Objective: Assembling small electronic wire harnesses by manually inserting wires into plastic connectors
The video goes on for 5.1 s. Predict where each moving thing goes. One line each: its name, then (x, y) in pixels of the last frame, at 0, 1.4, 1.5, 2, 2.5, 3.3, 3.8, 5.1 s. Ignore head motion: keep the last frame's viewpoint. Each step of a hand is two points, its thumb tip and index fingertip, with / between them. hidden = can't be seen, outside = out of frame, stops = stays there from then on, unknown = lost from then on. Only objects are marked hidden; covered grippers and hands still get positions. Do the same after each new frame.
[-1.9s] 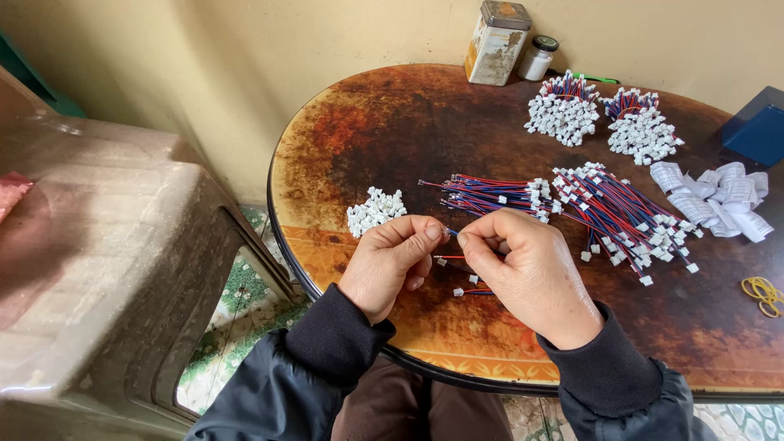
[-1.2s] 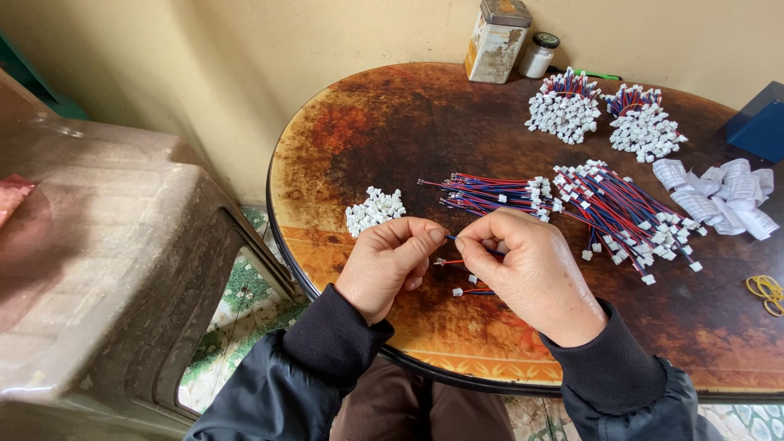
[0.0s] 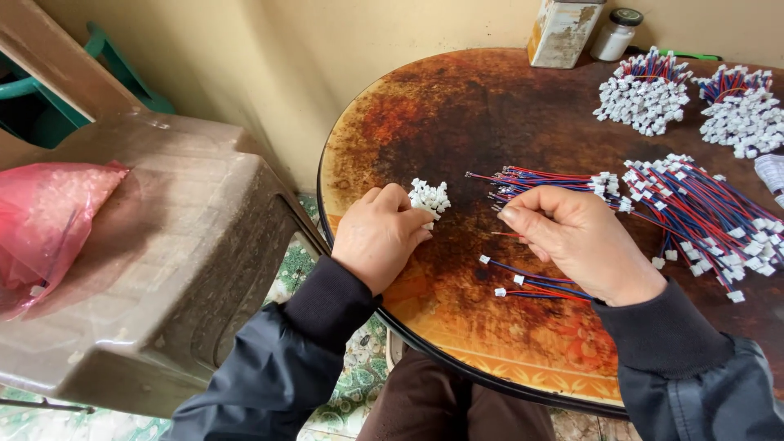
left hand: (429, 233)/(428, 218) (490, 212)/(497, 208) (490, 213)/(497, 210) (497, 216)/(499, 220) (501, 217)/(500, 225) (484, 204)/(493, 210) (486, 205)/(494, 210) (490, 215)/(494, 210)

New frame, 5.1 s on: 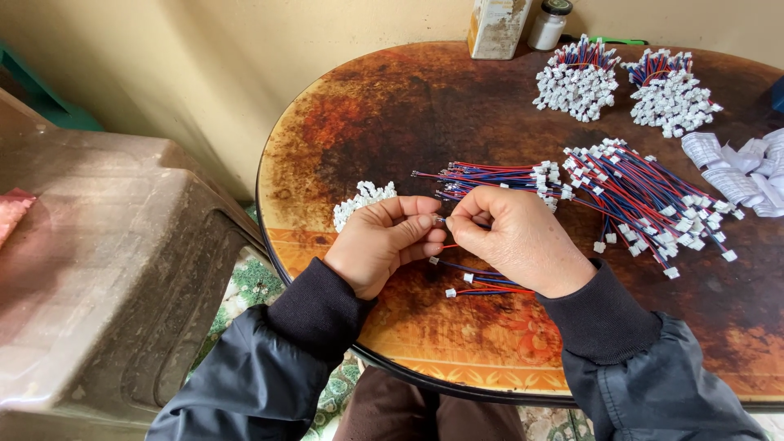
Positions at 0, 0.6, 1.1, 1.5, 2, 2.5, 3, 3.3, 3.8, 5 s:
left hand: (432, 216)/(437, 210) (435, 216)/(438, 214) (425, 210)/(430, 211) (436, 217)/(441, 223) (437, 221)/(439, 228) (434, 217)/(439, 221) (432, 219)/(438, 227) (423, 209)/(433, 215) (428, 216)/(435, 213) (433, 223)/(439, 219)

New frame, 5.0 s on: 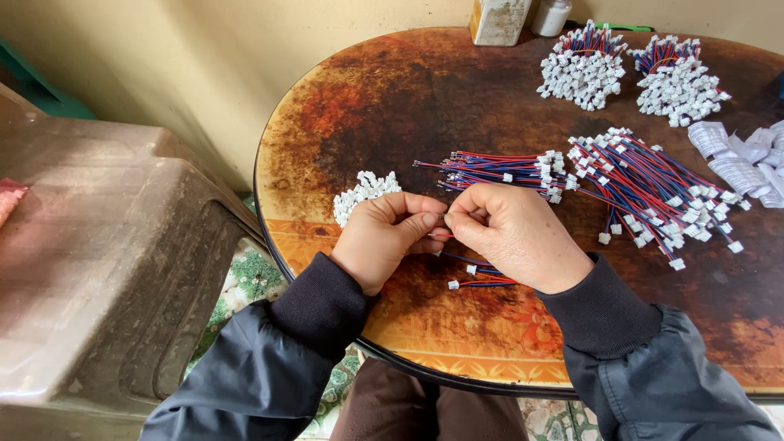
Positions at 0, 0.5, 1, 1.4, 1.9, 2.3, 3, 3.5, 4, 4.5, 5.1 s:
red and blue wire pair with white plug: (447, 234) (447, 225) (445, 228) (446, 225) (461, 282) (476, 351) (467, 308) (453, 279) (451, 275) (455, 279) (459, 261)
small white plastic connector: (441, 218) (438, 207) (439, 210) (438, 206) (456, 254) (469, 316) (462, 271) (454, 248) stops
left hand: (436, 214)/(441, 209) (430, 204)/(434, 199) (433, 205)/(436, 206) (432, 204)/(438, 204) (444, 257)/(447, 254) (456, 320)/(463, 316) (453, 274)/(459, 271) (448, 250)/(453, 249) (444, 250)/(449, 248) (447, 251)/(452, 251) (444, 241)/(453, 245)
right hand: (451, 217)/(454, 226) (454, 211)/(452, 217) (451, 208)/(450, 214) (452, 206)/(447, 211) (471, 261)/(475, 277) (489, 342)/(489, 348) (479, 288)/(480, 296) (465, 254)/(470, 266) (466, 251)/(473, 264) (465, 258)/(469, 263) (467, 260)/(461, 261)

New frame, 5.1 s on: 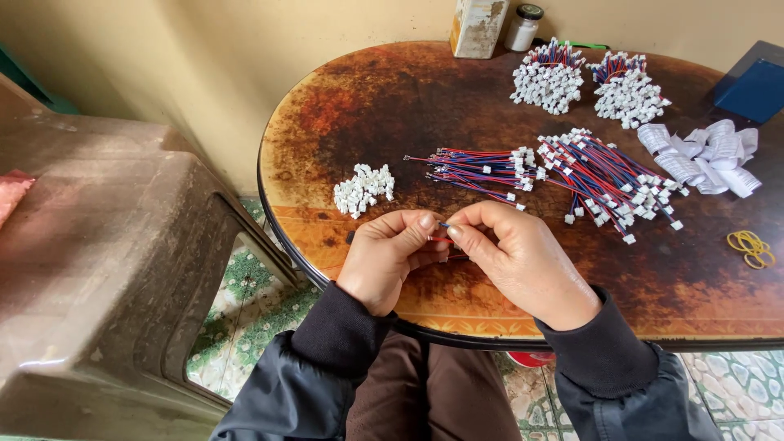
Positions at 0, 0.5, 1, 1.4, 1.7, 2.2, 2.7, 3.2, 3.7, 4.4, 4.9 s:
red and blue wire pair with white plug: (447, 232) (450, 225) (437, 223) (441, 226) (440, 225) (439, 223) (442, 224) (437, 218) (439, 222) (443, 214) (435, 217)
right hand: (454, 227)/(449, 229) (453, 228)/(453, 218) (441, 220)/(450, 225) (443, 239)/(459, 248) (450, 225)/(453, 238) (445, 221)/(452, 235) (447, 225)/(449, 234) (441, 226)/(443, 232) (436, 228)/(445, 234) (438, 224)/(446, 230) (432, 223)/(437, 231)

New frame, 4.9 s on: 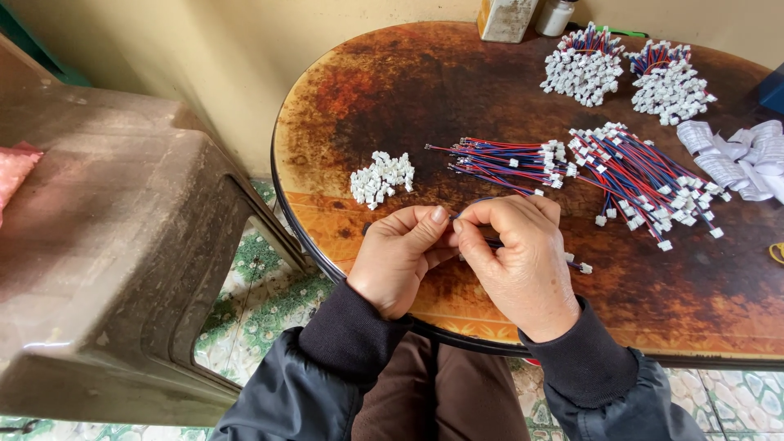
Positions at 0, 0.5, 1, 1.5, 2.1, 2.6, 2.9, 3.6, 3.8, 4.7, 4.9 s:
left hand: (446, 210)/(453, 222) (447, 208)/(456, 221) (444, 211)/(453, 225) (440, 203)/(450, 221) (440, 203)/(451, 222) (438, 204)/(451, 222) (440, 204)/(453, 221) (445, 206)/(454, 219) (447, 207)/(454, 220) (432, 196)/(443, 213) (433, 197)/(445, 210)
right hand: (458, 220)/(464, 229) (456, 223)/(458, 226) (457, 226)/(464, 238) (461, 225)/(468, 229) (462, 224)/(466, 223) (463, 218)/(463, 225) (463, 216)/(466, 226) (461, 217)/(469, 229) (456, 217)/(463, 229) (468, 233)/(458, 232) (461, 233)/(462, 234)

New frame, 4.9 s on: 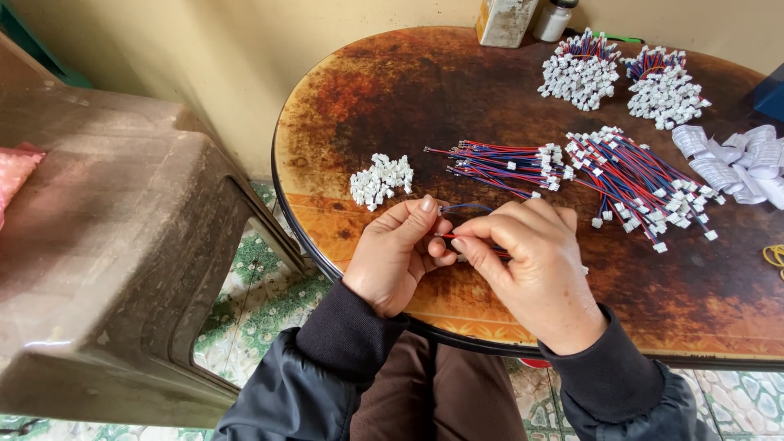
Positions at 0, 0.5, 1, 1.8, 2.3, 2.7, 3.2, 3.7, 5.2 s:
red and blue wire pair with white plug: (468, 220) (471, 209) (473, 207) (473, 207) (480, 209) (509, 234) (517, 252) stops
small white plastic connector: (440, 209) (445, 214) (446, 215) (447, 216) (454, 219) (476, 236) (461, 236) hidden hidden
red and blue wire pair with white plug: (495, 181) (495, 181) (495, 181) (495, 181) (495, 181) (495, 181) (495, 181) (495, 181) (518, 208)
left hand: (432, 199)/(443, 212) (437, 203)/(449, 217) (434, 207)/(446, 224) (437, 210)/(447, 227) (443, 214)/(452, 228) (448, 217)/(451, 225) (442, 228)/(458, 194) (471, 247)/(484, 222) (526, 222)/(513, 171)
right hand: (459, 234)/(460, 235) (463, 222)/(470, 225) (465, 219)/(472, 229) (459, 219)/(468, 236) (468, 222)/(475, 229) (511, 246)/(513, 243) (531, 215)/(530, 206) (524, 204)/(522, 195) (550, 216)/(546, 202)

